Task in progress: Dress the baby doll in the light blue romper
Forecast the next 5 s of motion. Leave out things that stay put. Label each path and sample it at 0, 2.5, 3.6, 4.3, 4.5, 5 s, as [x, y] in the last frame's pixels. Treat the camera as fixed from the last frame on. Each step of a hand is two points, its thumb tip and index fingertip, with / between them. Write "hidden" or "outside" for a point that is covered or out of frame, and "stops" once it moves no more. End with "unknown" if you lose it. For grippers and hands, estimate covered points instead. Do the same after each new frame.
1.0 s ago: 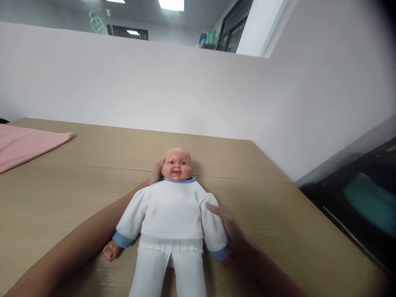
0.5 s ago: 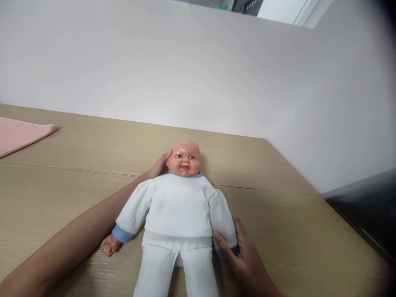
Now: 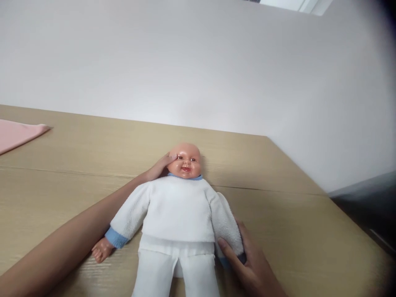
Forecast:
baby doll in white outfit: [178, 224] [170, 264] stops

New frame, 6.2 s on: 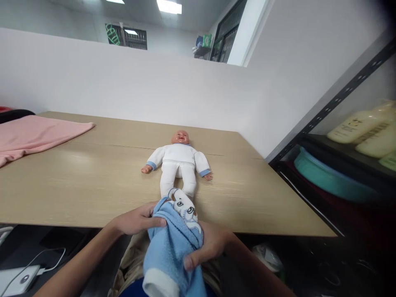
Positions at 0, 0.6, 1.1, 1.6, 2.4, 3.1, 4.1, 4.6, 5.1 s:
light blue romper: [174, 245] [175, 235] [175, 226] [178, 221] [182, 198] [185, 205] [191, 207] [193, 202] [193, 199]
left hand: [165, 223]/[171, 221] [159, 234]/[160, 236] [164, 210]/[159, 208] [162, 209]/[163, 198] [163, 186]/[164, 184] [187, 187]/[179, 178] [193, 189]/[192, 190] [191, 193]/[189, 198] [196, 186]/[194, 189]
right hand: [189, 280]/[162, 233] [179, 264]/[160, 223] [174, 210]/[171, 203] [177, 214]/[170, 198] [175, 193]/[173, 184] [193, 196]/[186, 179] [201, 206]/[201, 197] [203, 205]/[195, 206] [208, 188]/[202, 198]

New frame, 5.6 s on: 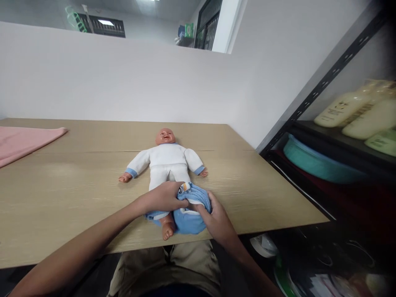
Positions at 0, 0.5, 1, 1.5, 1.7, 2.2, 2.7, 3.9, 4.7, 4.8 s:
light blue romper: [189, 210] [188, 215] [187, 216] [181, 204] [180, 202] [178, 197] [179, 198] [173, 194] [173, 190] [173, 190]
left hand: [187, 205]/[184, 197] [180, 216]/[186, 197] [177, 212]/[189, 190] [176, 202]/[179, 193] [178, 202]/[180, 193] [181, 201]/[179, 196] unknown
right hand: [195, 202]/[195, 194] [196, 216]/[199, 201] [197, 212]/[197, 202] [191, 210]/[197, 193] [194, 206]/[195, 191] [194, 200]/[193, 191] [192, 199]/[194, 192] [183, 172]/[184, 173] [177, 166]/[179, 167] [176, 165]/[178, 166]

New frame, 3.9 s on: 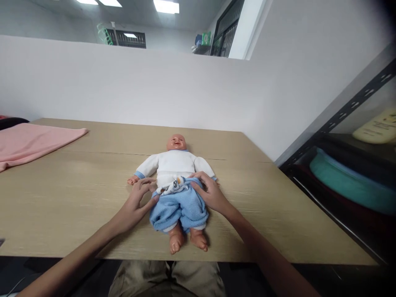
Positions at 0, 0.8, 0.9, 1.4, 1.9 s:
light blue romper: [179, 205] [180, 200] [180, 200] [179, 200] [177, 195]
left hand: [160, 196]/[158, 193] [166, 186]/[168, 179] [165, 183]/[168, 178] [163, 186]/[162, 183] [165, 176]/[162, 178]
right hand: [191, 182]/[192, 182] [186, 174]/[187, 175] [185, 174]/[187, 175] [188, 176]/[190, 178] [191, 174]/[195, 178]

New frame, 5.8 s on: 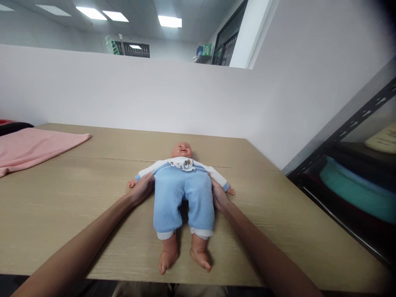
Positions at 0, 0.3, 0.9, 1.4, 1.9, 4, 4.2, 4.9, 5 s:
baby doll in white outfit: [183, 184] [181, 186] [181, 184] [180, 181] [181, 176] [183, 181] stops
left hand: [162, 175]/[164, 173] [157, 169]/[161, 169] [161, 167]/[163, 172] [159, 167]/[160, 172] [157, 177]/[159, 175] unknown

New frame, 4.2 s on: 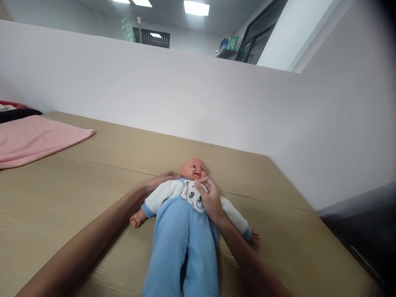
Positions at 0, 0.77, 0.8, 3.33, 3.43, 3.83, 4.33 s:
left hand: [180, 177]/[179, 182] [169, 187]/[170, 181] [169, 185]/[170, 180] [201, 187]/[206, 183] [201, 188]/[206, 183] [200, 188]/[206, 185] [188, 193]/[187, 186]
right hand: [194, 180]/[198, 185] [215, 202]/[216, 193] [218, 207]/[220, 195] unknown

